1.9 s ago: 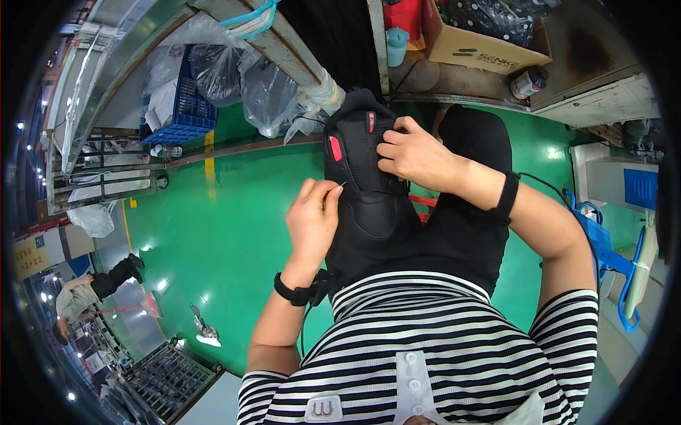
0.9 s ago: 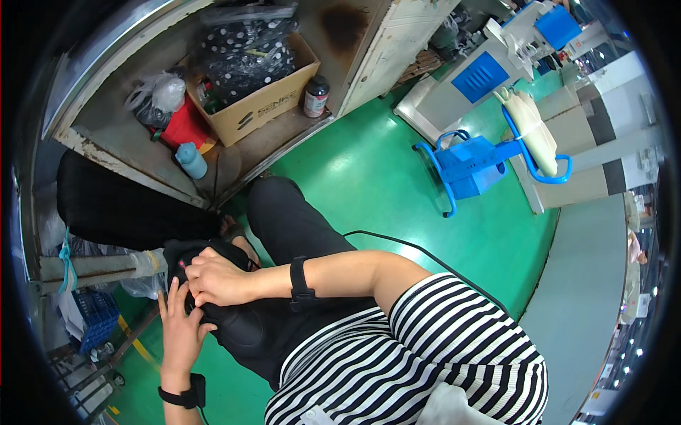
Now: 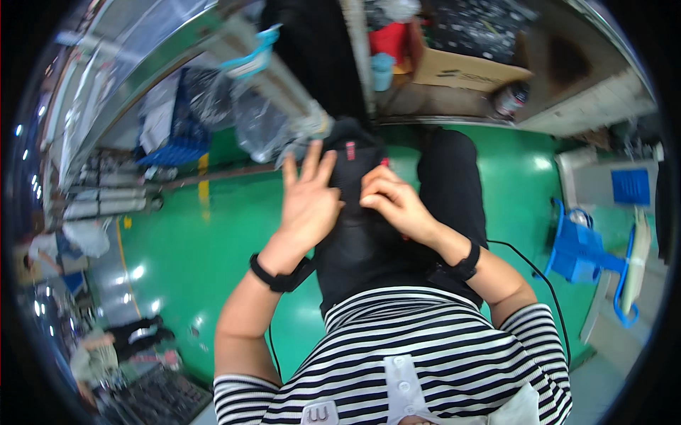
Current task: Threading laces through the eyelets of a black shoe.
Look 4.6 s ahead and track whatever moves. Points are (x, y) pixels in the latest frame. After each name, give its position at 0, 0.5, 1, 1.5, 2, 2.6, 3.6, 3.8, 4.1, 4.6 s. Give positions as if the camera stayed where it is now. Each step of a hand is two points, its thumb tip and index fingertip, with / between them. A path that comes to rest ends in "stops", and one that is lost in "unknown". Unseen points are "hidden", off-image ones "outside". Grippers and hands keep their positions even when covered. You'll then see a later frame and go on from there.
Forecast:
black shoelace: hidden (309, 219) (361, 196) (357, 202) (357, 211) (357, 206) (362, 203) (363, 204) (373, 207) (375, 201)
left hand: (338, 205)/(330, 198) (353, 175)/(353, 173) (229, 210)/(240, 209) (305, 198)/(306, 197) (322, 203)/(320, 207) (330, 195)/(324, 187) (352, 179)/(345, 170) (351, 183)/(347, 176) (362, 189)/(353, 182) (347, 182)/(353, 175)
right hand: (364, 204)/(367, 203) (358, 206)/(360, 209) (507, 142)/(499, 132) (394, 190)/(395, 190) (389, 190)/(392, 189) (388, 186)/(391, 185) (382, 199)/(388, 188) (367, 188)/(374, 186) (356, 271)/(361, 263) (395, 183)/(384, 195)

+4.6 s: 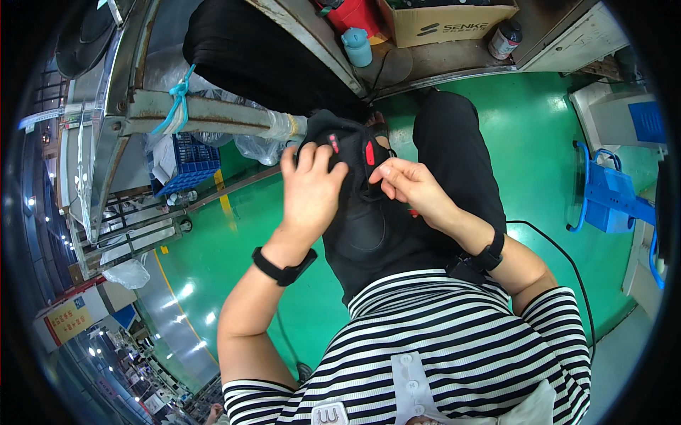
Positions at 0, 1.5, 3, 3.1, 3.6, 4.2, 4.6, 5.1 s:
black shoe upper with red tabs: (349, 183) (350, 185) (346, 184) (341, 182) (338, 186) (346, 183) (363, 175) (351, 179)
black shoelace: (364, 192) (369, 195) (353, 190) (346, 191) (339, 185) (351, 182) (366, 177) (352, 185)
left hand: (334, 178)/(338, 169) (348, 180)/(350, 173) (338, 178)/(333, 176) (311, 181)/(309, 180) (190, 248)/(191, 253) (337, 207)/(335, 205) (335, 195)/(316, 190) (307, 182)/(308, 180)
right hand: (381, 168)/(373, 183) (378, 184)/(381, 180) (352, 170)/(352, 163) (373, 128)/(375, 130) (570, 89)/(572, 102) (400, 154)/(393, 146) (570, 94)/(560, 89) (383, 159)/(386, 162)

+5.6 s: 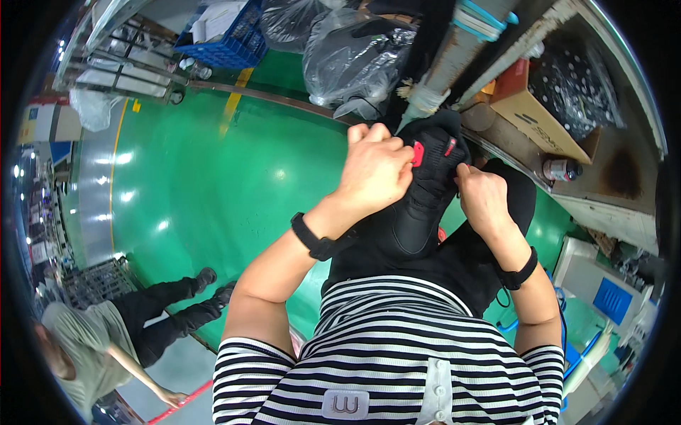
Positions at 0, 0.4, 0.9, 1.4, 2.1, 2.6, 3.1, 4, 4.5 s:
black shoe upper with red tabs: (428, 178) (434, 183) (430, 179) (431, 184) (419, 179) (441, 171) (421, 180) (431, 179) (430, 180)
black shoelace: (429, 186) (439, 196) (439, 187) (437, 192) (420, 183) (449, 198) (425, 176) (431, 178) (432, 180)
left hand: (406, 165)/(403, 164) (429, 171)/(428, 166) (429, 161)/(442, 156) (432, 174)/(437, 161) (408, 164)/(415, 152) (434, 219)/(442, 207) (350, 126)/(350, 120) (400, 150)/(398, 146) (412, 151)/(409, 150)
right hand: (460, 181)/(465, 180) (475, 181)/(478, 171) (475, 188)/(474, 167) (461, 182)/(470, 179) (431, 165)/(428, 159) (477, 218)/(469, 231) (469, 181)/(468, 177) (466, 176)/(471, 162) (454, 170)/(456, 170)

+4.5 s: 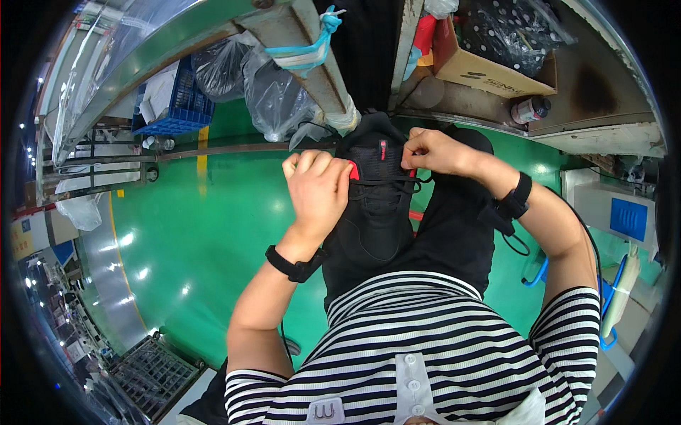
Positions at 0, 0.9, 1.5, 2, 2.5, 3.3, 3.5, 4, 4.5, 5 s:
black shoe upper with red tabs: (380, 186) (373, 188) (382, 188) (380, 189) (380, 189) (381, 189) (382, 186) (464, 219) (460, 255) (447, 244)
black shoelace: (382, 186) (374, 188) (390, 181) (389, 180) (389, 179) (387, 178) (390, 175) hidden hidden hidden
left hand: (350, 169)/(346, 169) (357, 171)/(343, 161) (358, 163)/(358, 152) (354, 166)/(355, 158) (356, 167)/(352, 160) (328, 165)/(334, 164) (335, 167)/(344, 166) (498, 286)/(522, 246) (486, 337)/(517, 286) (473, 318)/(507, 272)
right hand: (403, 166)/(406, 165) (374, 170)/(373, 164) (430, 166)/(434, 162) (429, 167)/(430, 164) (428, 166)/(430, 164) (424, 172)/(427, 163) (422, 164)/(422, 150) (494, 185)/(469, 167) (469, 220)/(443, 203) (457, 224)/(429, 207)

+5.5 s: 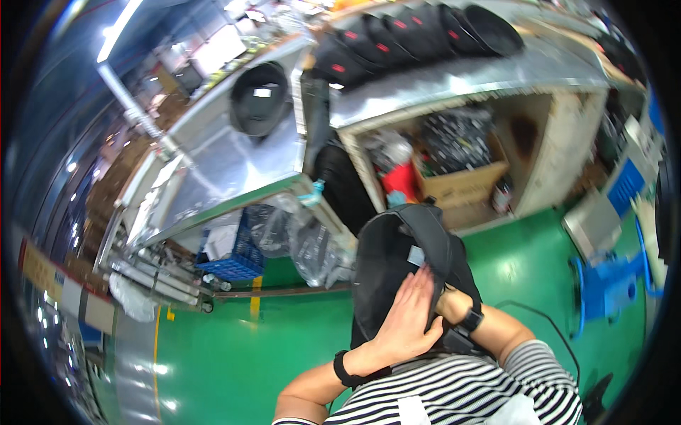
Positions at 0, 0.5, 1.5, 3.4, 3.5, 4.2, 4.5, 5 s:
black shoe upper with red tabs: (402, 271) (242, 138) (238, 117) stops
black shoe upper with red tabs: (492, 30) (492, 30) (490, 30) (381, 286) (380, 285) stops
black shoelace: hidden hidden hidden hidden hidden (351, 201) (358, 303) (403, 313)
left hand: (443, 318)/(435, 272) (276, 134)/(264, 112) (327, 53)/(300, 41) (373, 276)/(355, 261) (371, 276)/(354, 261) (369, 280)/(346, 263) (286, 265)/(318, 260) (243, 387)/(244, 384)
right hand: (426, 263)/(405, 261) (390, 204)/(380, 210) (461, 20)/(479, 21) (387, 273)/(394, 250) (387, 273)/(394, 249) (369, 231)/(371, 227) (395, 324)/(396, 319) (504, 218)/(502, 215)

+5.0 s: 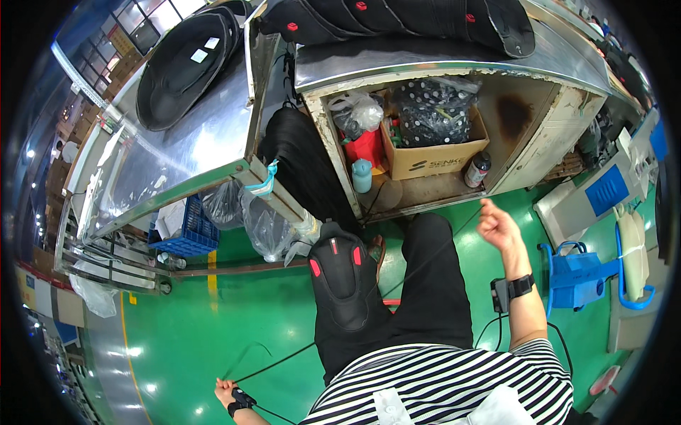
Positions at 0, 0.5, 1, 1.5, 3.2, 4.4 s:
black shoelace: (372, 303) (287, 354) (307, 326) (319, 371) (435, 315) (395, 356)
left hand: (214, 379)/(215, 377) (235, 335)/(239, 329) (211, 374)/(211, 368) (232, 398)/(232, 396) (329, 303)/(327, 304) (334, 299)/(326, 305)
right hand: (487, 205)/(485, 202) (376, 252)/(366, 241) (442, 226)/(430, 221) (562, 171)/(561, 168) (370, 291)/(376, 292) (366, 290)/(371, 289)

